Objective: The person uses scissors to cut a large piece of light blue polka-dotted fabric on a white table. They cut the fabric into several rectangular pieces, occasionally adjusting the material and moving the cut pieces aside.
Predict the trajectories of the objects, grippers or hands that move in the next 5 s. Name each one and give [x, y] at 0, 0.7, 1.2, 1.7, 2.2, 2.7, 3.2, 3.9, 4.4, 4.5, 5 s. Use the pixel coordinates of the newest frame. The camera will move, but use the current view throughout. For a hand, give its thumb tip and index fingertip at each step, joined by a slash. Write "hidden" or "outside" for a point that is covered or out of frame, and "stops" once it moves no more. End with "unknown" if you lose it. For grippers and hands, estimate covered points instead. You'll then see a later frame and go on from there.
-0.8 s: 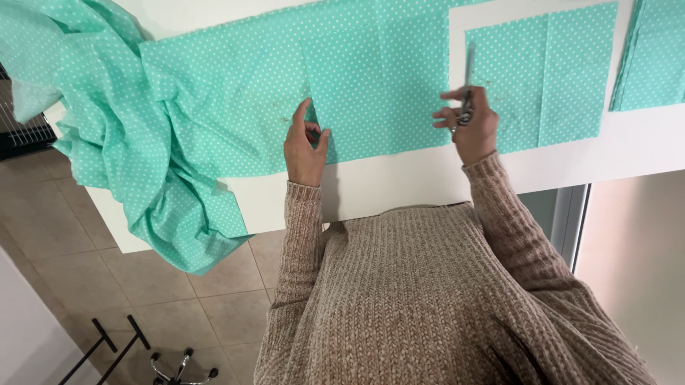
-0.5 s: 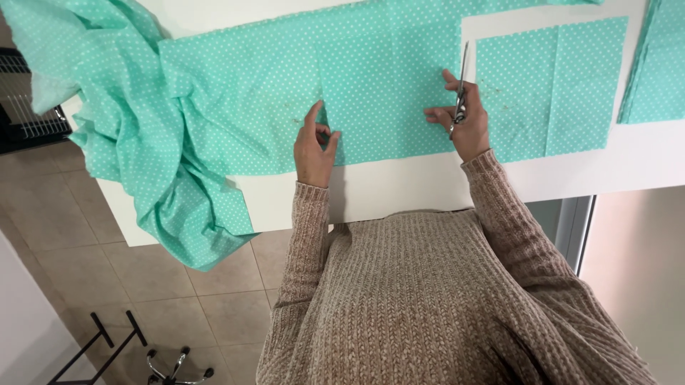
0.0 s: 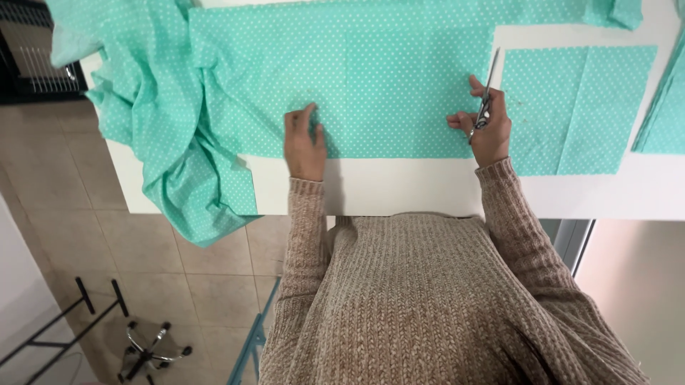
metal scissors: [487, 98] [422, 197] [406, 179] [408, 175] [407, 176] [408, 164] [408, 156] [409, 139] [411, 133] [411, 132] [414, 128]
left hand: [319, 127]/[313, 105] [373, 168]/[384, 151] [381, 171]/[390, 147] stops
right hand: [463, 113]/[477, 95] [410, 214]/[414, 207] [392, 189]/[396, 185] [392, 184]/[396, 185] [390, 185]/[395, 192] [392, 171]/[395, 180] [391, 161]/[394, 176] [394, 148]/[398, 166] [396, 143]/[400, 161] [397, 142]/[400, 160] [403, 137]/[404, 155]

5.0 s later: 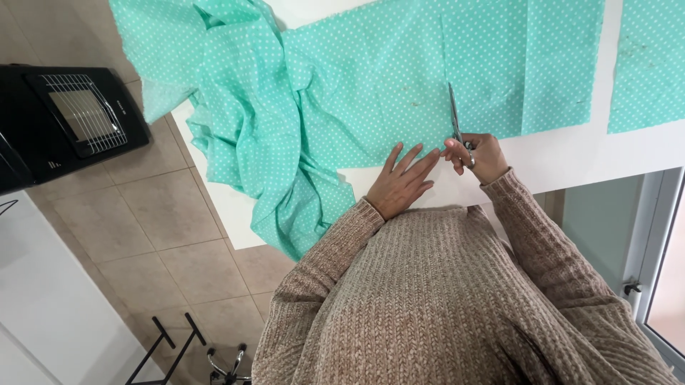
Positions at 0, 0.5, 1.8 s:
metal scissors: [458, 129] [459, 121] [457, 108]
right hand: [447, 141]/[451, 158] [445, 132]/[449, 150] [446, 114]/[446, 133]

